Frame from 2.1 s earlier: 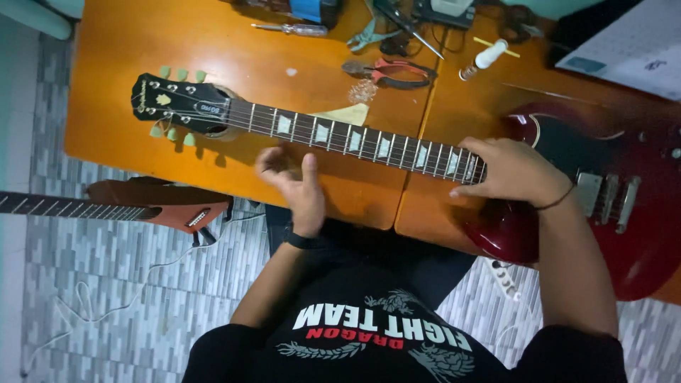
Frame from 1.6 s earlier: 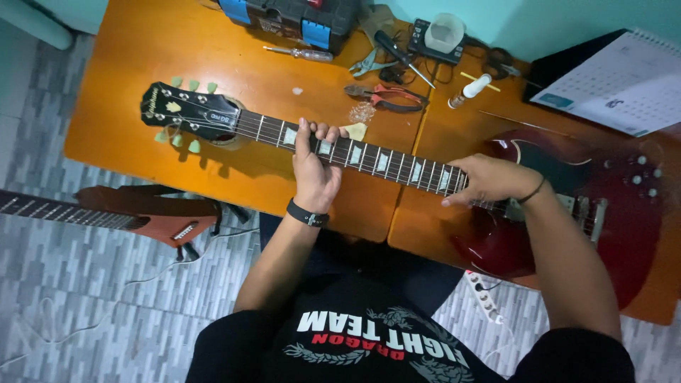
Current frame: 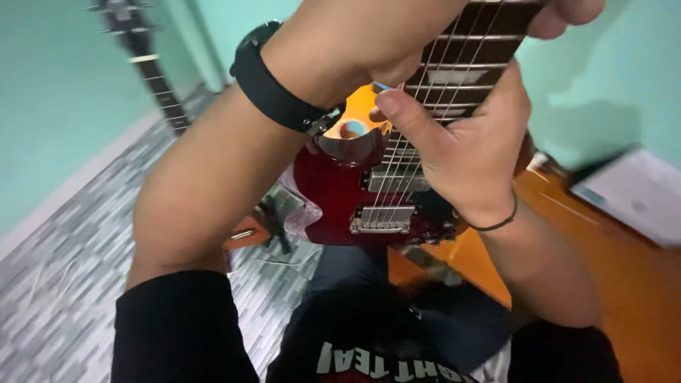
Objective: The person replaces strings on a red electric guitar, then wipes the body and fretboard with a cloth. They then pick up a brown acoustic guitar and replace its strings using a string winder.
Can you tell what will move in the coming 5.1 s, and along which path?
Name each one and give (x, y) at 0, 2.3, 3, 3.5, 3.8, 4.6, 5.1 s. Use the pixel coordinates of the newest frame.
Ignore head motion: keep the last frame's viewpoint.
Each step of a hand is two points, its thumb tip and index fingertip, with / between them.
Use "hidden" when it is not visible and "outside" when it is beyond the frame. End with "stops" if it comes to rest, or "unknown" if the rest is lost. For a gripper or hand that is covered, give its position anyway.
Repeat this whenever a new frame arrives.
red electric guitar: (410, 149) (226, 203) (220, 200) (185, 174) (181, 171) (206, 178) (200, 168)
brown acoustic travel guitar: (186, 133) (107, 201) (125, 247) (128, 259) (131, 266) (161, 265) (164, 267)
left hand: (548, 42)/(552, 4) (64, 150)/(58, 155) (132, 221)/(110, 233) (137, 228)/(116, 243) (147, 236)/(119, 243) (168, 237)/(150, 252) (175, 243)/(152, 256)
right hand: (389, 97)/(439, 48) (222, 193)/(232, 196) (197, 190)/(211, 182) (159, 160)/(177, 153) (165, 160)/(170, 160) (180, 147)/(204, 156) (182, 156)/(190, 157)

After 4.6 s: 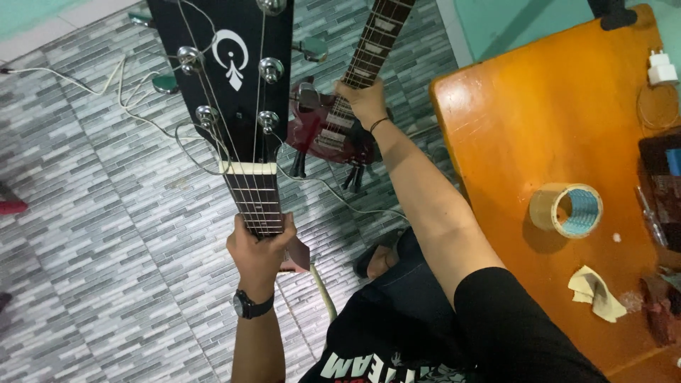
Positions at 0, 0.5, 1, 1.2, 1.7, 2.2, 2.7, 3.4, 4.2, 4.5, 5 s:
red electric guitar: (344, 112) (346, 100) (341, 99) (343, 100) (350, 96) (354, 114) stops
brown acoustic travel guitar: (262, 220) (263, 218) (260, 226) (259, 224) (268, 224) (276, 207) (337, 151) (453, 164) outside outside outside
left hand: (287, 211)/(263, 223) (289, 215)/(261, 223) (291, 217)/(264, 219) (290, 217)/(265, 219) (301, 218)/(280, 216) (318, 211)/(291, 214) (426, 248)/(363, 185) outside/(381, 297) outside outside outside
right hand: (341, 62)/(354, 73) (334, 72)/(343, 80) (327, 64)/(336, 78) (330, 71)/(339, 76) (340, 82)/(350, 71) (347, 223)/(340, 186) (333, 222)/(326, 219) unknown

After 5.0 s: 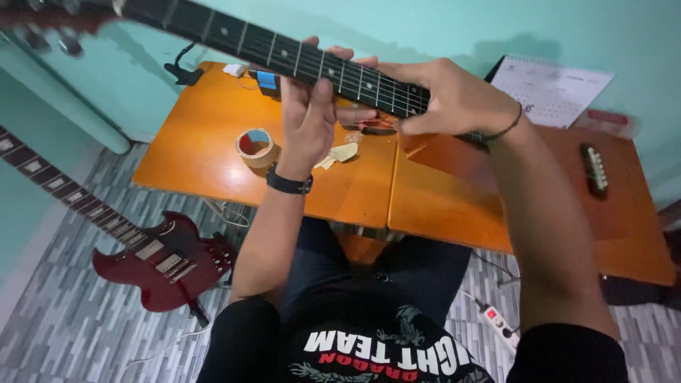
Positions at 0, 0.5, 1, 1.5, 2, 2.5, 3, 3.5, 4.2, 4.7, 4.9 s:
brown acoustic travel guitar: (415, 102) (440, 141) (411, 145) (389, 155) (381, 164) (378, 161) (384, 163) stops
left hand: (325, 84)/(317, 40) (385, 122)/(381, 83) (314, 126)/(315, 114) (303, 143)/(304, 137) (300, 155)/(303, 152) (297, 149)/(297, 153) (328, 161)/(322, 135) (296, 147)/(285, 128) (295, 147)/(283, 128) (289, 149)/(275, 128) (284, 148)/(272, 127)
right hand: (397, 126)/(362, 69) (437, 155)/(438, 112) (416, 161)/(409, 123) (393, 174)/(388, 135) (383, 178)/(377, 141) (383, 177)/(372, 139) (391, 170)/(397, 147) (497, 184)/(521, 168) (499, 183)/(522, 169) (489, 175)/(511, 163) unknown

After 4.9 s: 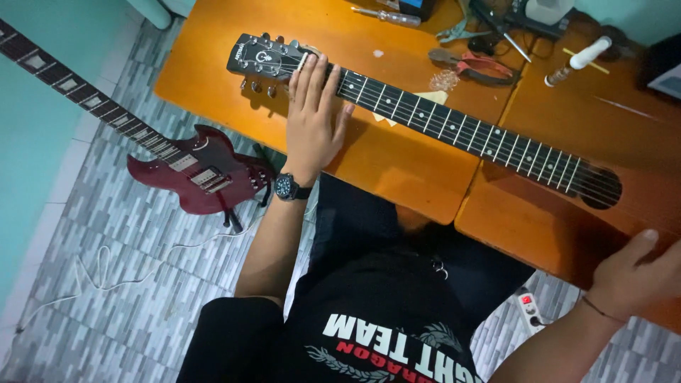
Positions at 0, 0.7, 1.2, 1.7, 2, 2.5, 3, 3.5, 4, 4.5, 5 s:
red string winder: outside outside outside outside (276, 130) (254, 119) (261, 103) (264, 96) (262, 97) (254, 104) (315, 129)
left hand: (352, 102)/(340, 66) (353, 113)/(336, 74) (332, 123)/(316, 98) (301, 121)/(294, 101) (270, 140)/(271, 128) (241, 128)/(248, 123) (243, 112)/(254, 107) (248, 107)/(259, 100) (246, 104)/(256, 101) (247, 110)/(248, 104) (312, 139)/(306, 126)

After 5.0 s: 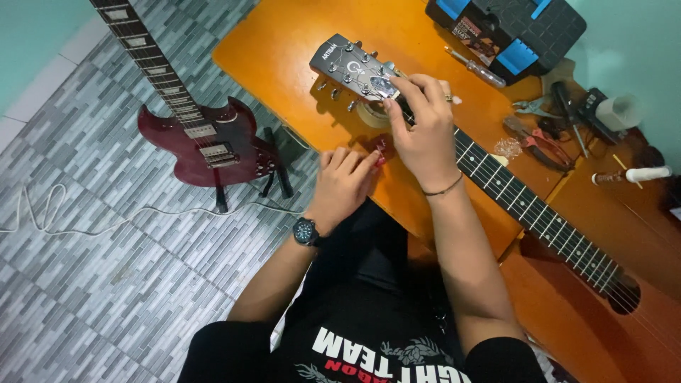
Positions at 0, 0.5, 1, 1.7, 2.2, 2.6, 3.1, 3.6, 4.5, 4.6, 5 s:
acoustic guitar string: hidden (363, 72) (370, 67) (372, 67) (375, 78) (373, 69) (371, 68) (385, 66) (372, 88) (375, 88) (372, 67)
left hand: (377, 168)/(376, 153) (351, 98)/(350, 79) (374, 89)/(366, 75) (366, 77)/(362, 74) (376, 90)/(373, 87) (374, 71)/(357, 77) (367, 69)/(359, 78) (370, 79)/(382, 65) (372, 95)/(365, 89) (376, 91)/(364, 88) (362, 72)/(359, 73)
right hand: (388, 98)/(391, 79) (382, 76)/(366, 67) (380, 66)/(374, 62) (386, 72)/(375, 67) (391, 75)/(372, 69) (383, 73)/(374, 68) (383, 75)/(373, 68) (392, 70)/(384, 65) (385, 84)/(374, 83) (383, 79)/(373, 82) (386, 82)/(373, 65)

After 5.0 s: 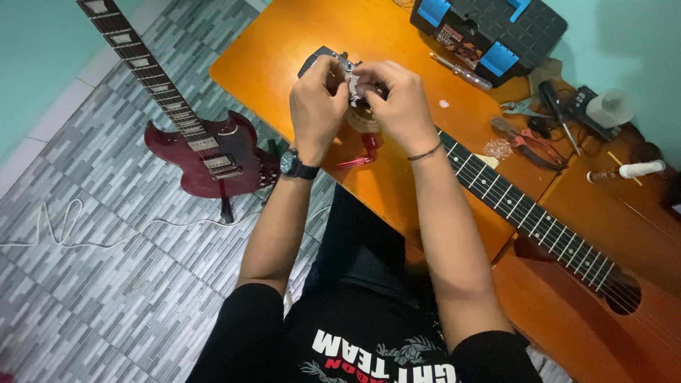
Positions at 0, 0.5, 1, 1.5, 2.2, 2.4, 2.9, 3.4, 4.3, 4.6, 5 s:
red string winder: (362, 156) (362, 156) (362, 156) (362, 156) (362, 156) (362, 156) (362, 156) (363, 155) (315, 131) (332, 115) (335, 116)
acoustic guitar string: (352, 77) (357, 77) (353, 82) (349, 83) (341, 73) (351, 73) (406, 56) (392, 86) hidden hidden hidden
left hand: (344, 82)/(340, 82) (349, 84)/(350, 58) (348, 83)/(348, 86) (344, 92)/(340, 89) (319, 84)/(319, 79) (337, 60)/(336, 73) (322, 112)/(325, 110) (361, 167)/(352, 158) (321, 132)/(317, 126) (341, 117)/(328, 116) (331, 119)/(328, 115)
right hand: (367, 90)/(353, 74) (369, 86)/(358, 81) (361, 88)/(353, 88) (361, 90)/(352, 74) (364, 88)/(353, 73) (352, 88)/(346, 66) (417, 49)/(420, 41) (397, 95)/(395, 92) (357, 106)/(363, 88) (360, 108)/(363, 88) (369, 117)/(366, 86)

